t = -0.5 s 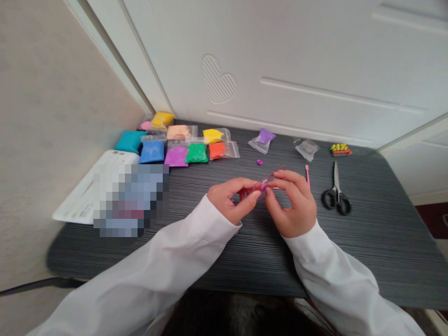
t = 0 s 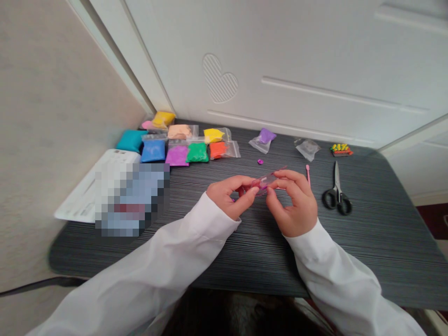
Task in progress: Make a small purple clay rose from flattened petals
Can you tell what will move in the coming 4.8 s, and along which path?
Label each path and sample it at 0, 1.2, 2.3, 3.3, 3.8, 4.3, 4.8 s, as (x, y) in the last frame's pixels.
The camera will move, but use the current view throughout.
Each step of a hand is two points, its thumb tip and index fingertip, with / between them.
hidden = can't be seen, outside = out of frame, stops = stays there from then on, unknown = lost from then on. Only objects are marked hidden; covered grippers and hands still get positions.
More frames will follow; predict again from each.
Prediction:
clear pink plastic protractor: (261, 184) (249, 174) (274, 183) (273, 174) (273, 181) (269, 178) (268, 177)
flattened purple clay petal: (263, 191) (256, 212) stops
left hand: (257, 190)/(260, 182) (237, 165)/(236, 166) (247, 195)/(248, 188) (242, 205)/(245, 194) (246, 198)/(248, 196) (250, 194)/(254, 192) (250, 195)/(253, 192)
right hand: (272, 192)/(269, 188) (273, 195)/(281, 169) (273, 190)/(267, 187) (275, 183)/(271, 181) (275, 186)/(274, 177) (272, 182)/(270, 181) (272, 180)/(269, 180)

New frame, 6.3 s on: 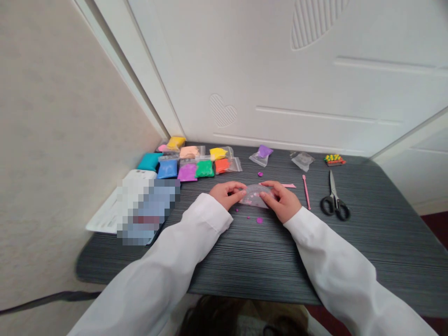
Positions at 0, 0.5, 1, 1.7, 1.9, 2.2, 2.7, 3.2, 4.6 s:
left hand: (247, 194)/(247, 190) (249, 197)/(245, 192) (243, 190)/(243, 187) (245, 187)/(244, 180) (244, 192)/(240, 186) (240, 189)/(235, 184) (248, 191)/(239, 180) (248, 192)/(238, 184) (249, 195)/(235, 190)
right hand: (262, 195)/(261, 186) (262, 197)/(262, 192) (269, 189)/(272, 179) (261, 190)/(259, 199) (257, 186)/(259, 195) (259, 188)/(261, 197) (256, 190)/(261, 199) (254, 194)/(263, 199) (251, 202)/(262, 195)

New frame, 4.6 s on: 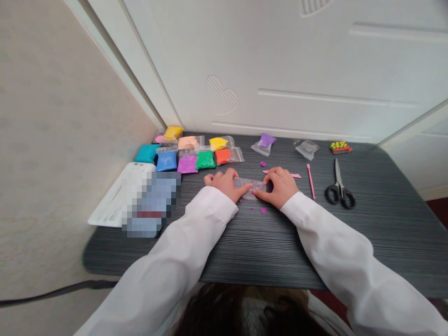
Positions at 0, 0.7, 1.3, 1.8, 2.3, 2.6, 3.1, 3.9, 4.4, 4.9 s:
clear pink plastic protractor: (251, 189) (250, 190) (250, 189) (250, 190) (250, 188) (250, 188) (250, 190) (250, 187) (251, 180) (253, 178)
flattened purple clay petal: (251, 190) (251, 190) (251, 190) (251, 190) (251, 190) (251, 190) (251, 190) (257, 191) (257, 183) (254, 177)
left hand: (252, 185)/(237, 180) (252, 186)/(236, 182) (250, 188)/(237, 177) (252, 192)/(239, 172) (252, 192)/(240, 172) (252, 192)/(240, 172) (242, 183)/(238, 173) (235, 187)/(236, 176) (237, 177)/(239, 172) (238, 175)/(246, 172)
right hand: (254, 192)/(265, 185) (254, 193)/(264, 182) (254, 192)/(263, 182) (255, 192)/(262, 180) (255, 192)/(262, 180) (255, 192)/(262, 181) (256, 191)/(261, 180) (260, 195)/(259, 179) (263, 185)/(259, 178) (264, 183)/(258, 179)

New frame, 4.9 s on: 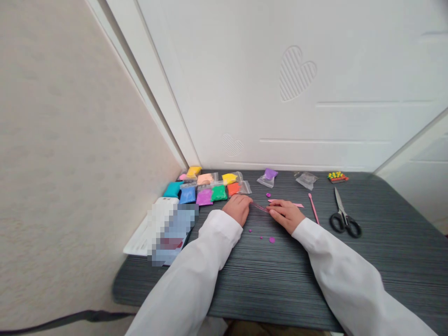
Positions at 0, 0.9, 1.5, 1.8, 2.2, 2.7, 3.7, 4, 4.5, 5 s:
flattened purple clay petal: (260, 208) (255, 199) (264, 203) (266, 202) (266, 202) (266, 201) (268, 207) stops
left hand: (248, 206)/(254, 203) (251, 200)/(253, 203) (261, 212)/(264, 208) (264, 216)/(267, 206) (265, 216)/(267, 205) (264, 215)/(267, 205) (266, 219)/(270, 209) stops
right hand: (271, 212)/(266, 209) (274, 208)/(272, 213) (271, 211)/(268, 202) (273, 209)/(268, 199) (273, 207)/(267, 201) (273, 206)/(267, 200) (274, 206)/(271, 206) stops

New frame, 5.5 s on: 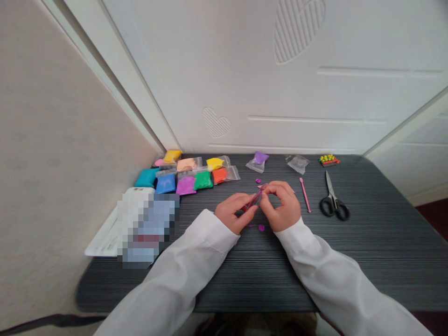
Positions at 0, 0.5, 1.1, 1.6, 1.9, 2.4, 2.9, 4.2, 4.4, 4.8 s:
clear pink plastic protractor: (251, 203) (252, 201) (251, 200) (251, 201) (251, 201) (246, 197) (235, 181) (262, 180) (259, 186) (250, 189)
flattened purple clay petal: (258, 196) (258, 195) (258, 195) (257, 194) (257, 195) (258, 196) (260, 207) stops
pink plastic clay knife: (291, 189) (291, 189) (291, 189) (291, 189) (291, 189) (291, 189) (291, 189) hidden hidden (278, 176)
left hand: (255, 208)/(260, 197) (255, 208)/(260, 198) (254, 209)/(260, 198) (254, 207)/(259, 197) (254, 207)/(260, 197) (245, 198)/(248, 188) (230, 183)/(229, 178) (247, 202)/(248, 199) (248, 200)/(249, 198) (237, 192)/(242, 187)
right hand: (266, 196)/(263, 195) (265, 196)/(262, 193) (265, 196)/(263, 195) (264, 195)/(261, 192) (264, 195)/(262, 194) (266, 197)/(264, 197) (266, 205)/(262, 206) (275, 183)/(275, 181) (271, 184)/(270, 182) (263, 183)/(258, 181)

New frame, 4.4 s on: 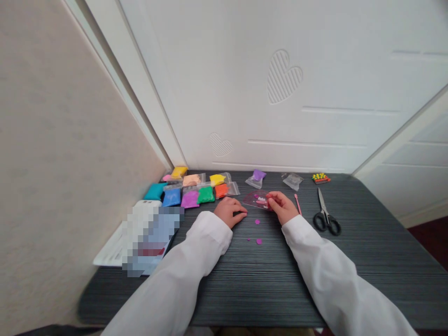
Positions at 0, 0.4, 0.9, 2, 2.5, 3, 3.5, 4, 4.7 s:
clear pink plastic protractor: (257, 201) (249, 203) (245, 197) (237, 189) (237, 189) (239, 190) (246, 197) (276, 224) (281, 217)
tiny purple clay ball: (247, 215) (247, 215) (247, 215) hidden hidden (269, 226) (275, 230) stops
pink plastic clay knife: hidden (274, 192) (261, 203) (282, 196) stops
left hand: (247, 214)/(248, 211) (237, 206)/(241, 202) (235, 200)/(233, 200) (229, 194)/(226, 194) (229, 194)/(226, 193) (230, 195)/(227, 193) (238, 200)/(236, 198) (265, 222)/(264, 210) (265, 222)/(268, 220)
right hand: (268, 199)/(267, 197) (260, 198)/(256, 196) (262, 197)/(259, 199) (251, 216)/(252, 212) (256, 212)/(255, 211) (271, 226)/(270, 224) (277, 233)/(275, 228) (286, 220)/(282, 214) (297, 210)/(291, 212)

